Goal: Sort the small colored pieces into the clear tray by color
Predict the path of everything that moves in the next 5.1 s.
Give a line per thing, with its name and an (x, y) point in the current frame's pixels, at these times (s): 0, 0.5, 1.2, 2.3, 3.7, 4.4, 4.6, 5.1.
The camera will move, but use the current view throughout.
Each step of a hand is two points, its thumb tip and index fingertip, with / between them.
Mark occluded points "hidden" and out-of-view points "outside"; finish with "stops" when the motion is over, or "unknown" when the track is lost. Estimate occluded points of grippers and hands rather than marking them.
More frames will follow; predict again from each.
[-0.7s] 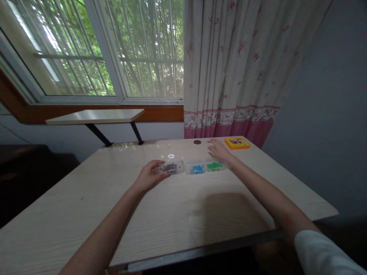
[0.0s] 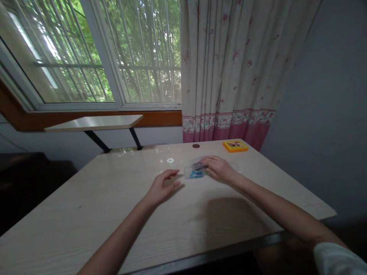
clear case of dark pieces: (200, 163) (242, 157) (242, 156) stops
clear case of blue pieces: (194, 173) (194, 173) (196, 172) (197, 174) (249, 161) stops
clear case for green pieces: (214, 169) (214, 169) (214, 169) (214, 169) (214, 169) (204, 174) (212, 173) (261, 176)
bunch of small green pieces: (213, 169) (213, 169) (213, 169) (213, 169) (213, 169) (203, 176) (212, 173) (261, 176)
left hand: (179, 181)/(179, 172) (191, 180)/(189, 165) (191, 179)/(190, 166) (197, 178)/(194, 168) (211, 176)/(209, 163) (202, 181)/(198, 172) (193, 179)/(191, 170) (188, 178)/(190, 179)
right hand: (207, 169)/(201, 163) (246, 161)/(243, 155) (247, 159)/(242, 155) (204, 181)/(199, 175) (257, 167)/(253, 164) (210, 182)/(206, 177) (223, 179)/(218, 173) (270, 183)/(266, 178)

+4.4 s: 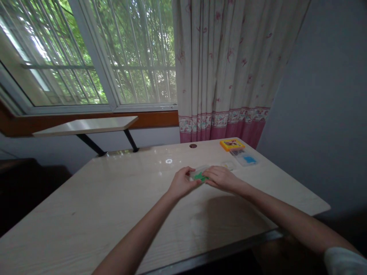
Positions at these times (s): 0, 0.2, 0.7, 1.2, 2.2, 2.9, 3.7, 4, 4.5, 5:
clear case for green pieces: (200, 175) (209, 173) (257, 174) (255, 169) stops
small clear case for yellow pieces: (228, 165) (228, 165) (228, 165) (228, 165) (228, 165) (227, 166) (198, 178) (221, 178) (246, 179) (267, 181)
bunch of small green pieces: (200, 176) (209, 173) (257, 174) (254, 169) stops
bunch of small yellow pieces: (227, 166) (227, 166) (227, 166) (227, 166) (227, 166) (215, 174) (196, 186) (218, 183) (244, 183) (266, 183)
left hand: (200, 181)/(195, 172) (190, 179)/(188, 171) (185, 179)/(187, 180) (186, 180)/(187, 180) (187, 182)/(190, 184) (188, 183)/(190, 184) (198, 181)/(192, 176) (198, 181)/(194, 173) (195, 180)/(193, 176) (192, 180)/(193, 180)
right hand: (207, 182)/(203, 177) (220, 178)/(215, 172) (267, 180)/(262, 175) (260, 176)/(257, 172) (260, 176)/(253, 173) (234, 170)/(228, 162) (200, 184)/(196, 168) (223, 175)/(220, 169) unknown

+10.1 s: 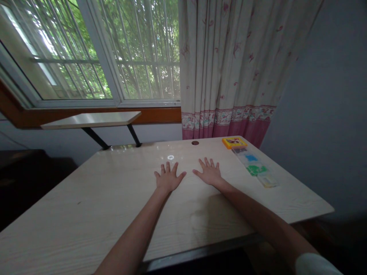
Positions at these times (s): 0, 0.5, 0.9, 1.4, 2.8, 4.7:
small clear case for yellow pieces: (267, 181) (267, 181) (267, 181) (267, 181) (266, 183) (146, 165)

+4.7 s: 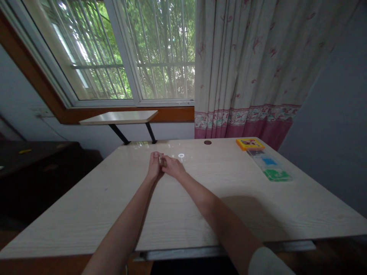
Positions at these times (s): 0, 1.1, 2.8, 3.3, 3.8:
small clear case for yellow pieces: (161, 160) (167, 161) (150, 156) (145, 159) (141, 162)
left hand: (157, 154)/(161, 155) (165, 156)/(163, 155) (152, 154)/(150, 153) unknown
right hand: (163, 167)/(162, 158) (171, 163)/(167, 156) (173, 159)/(171, 156) (229, 170)/(224, 167) (279, 180)/(277, 171)

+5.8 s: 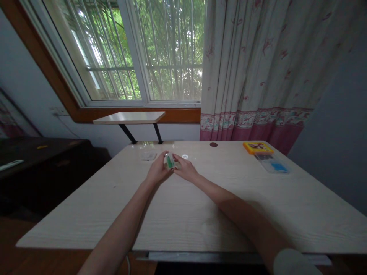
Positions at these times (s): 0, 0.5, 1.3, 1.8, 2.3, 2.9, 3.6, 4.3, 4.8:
clear case of blue pieces: (276, 167) (276, 167) (276, 167) (276, 167) (276, 167) (276, 167) (276, 167) (276, 167) (270, 176)
clear case for green pieces: (170, 161) (171, 160) (172, 161) (175, 159) (160, 156) (140, 153) (146, 169) (149, 164) (148, 162)
right hand: (175, 169)/(173, 154) (175, 169)/(172, 154) (179, 167)/(175, 154) (183, 164)/(180, 155) (178, 164)/(175, 155) (160, 203)/(155, 180) (161, 171)/(161, 159) (265, 163)/(263, 157) (272, 182)/(266, 174)

